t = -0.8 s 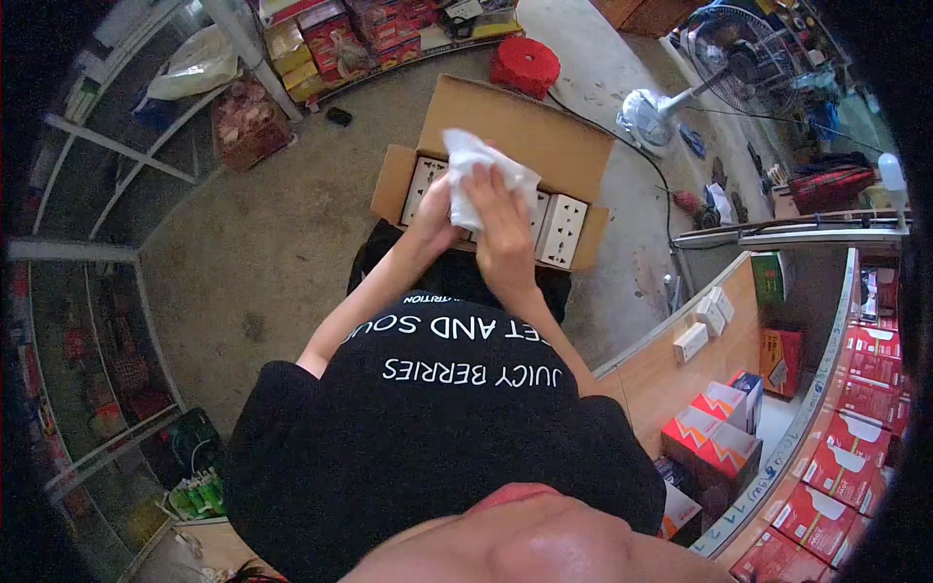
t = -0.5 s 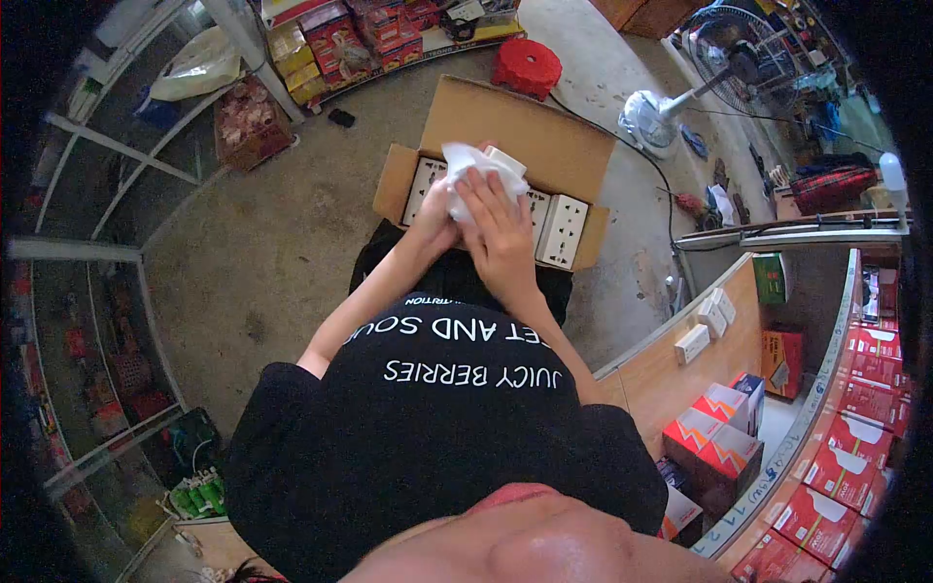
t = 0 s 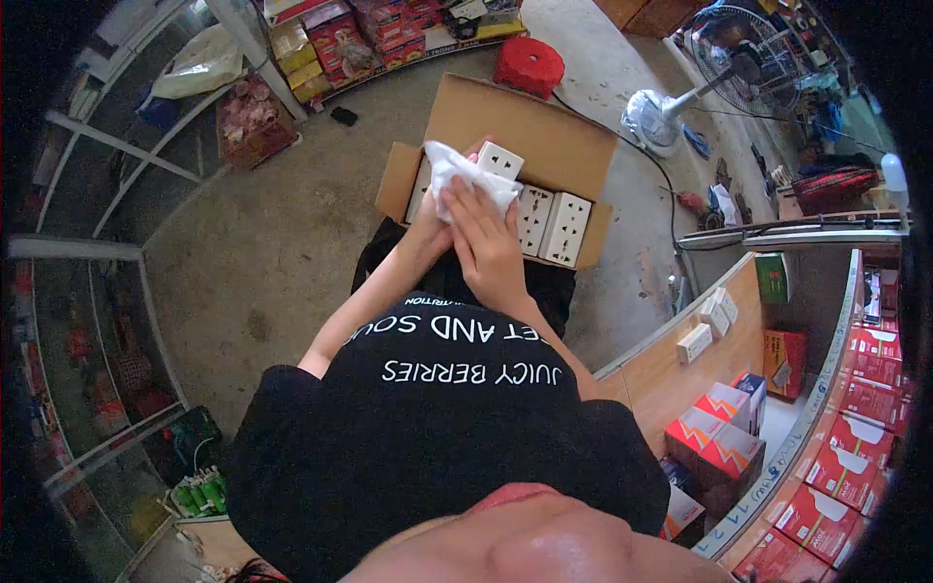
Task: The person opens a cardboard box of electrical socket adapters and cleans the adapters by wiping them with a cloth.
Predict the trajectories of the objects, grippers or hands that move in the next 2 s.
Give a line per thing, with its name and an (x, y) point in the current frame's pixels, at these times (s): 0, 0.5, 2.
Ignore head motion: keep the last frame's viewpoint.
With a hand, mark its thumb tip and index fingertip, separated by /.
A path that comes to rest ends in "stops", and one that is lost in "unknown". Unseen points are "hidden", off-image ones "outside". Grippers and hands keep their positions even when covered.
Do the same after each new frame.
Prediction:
white wiping cloth: (466, 181) (499, 175) (545, 258)
white socket adapter: (491, 173) hidden (569, 197)
left hand: (460, 165)/(485, 154) (468, 160)/(490, 144) (570, 167)/(581, 162)
right hand: (457, 231)/(450, 194) (468, 211)/(478, 180) (569, 212)/(569, 198)

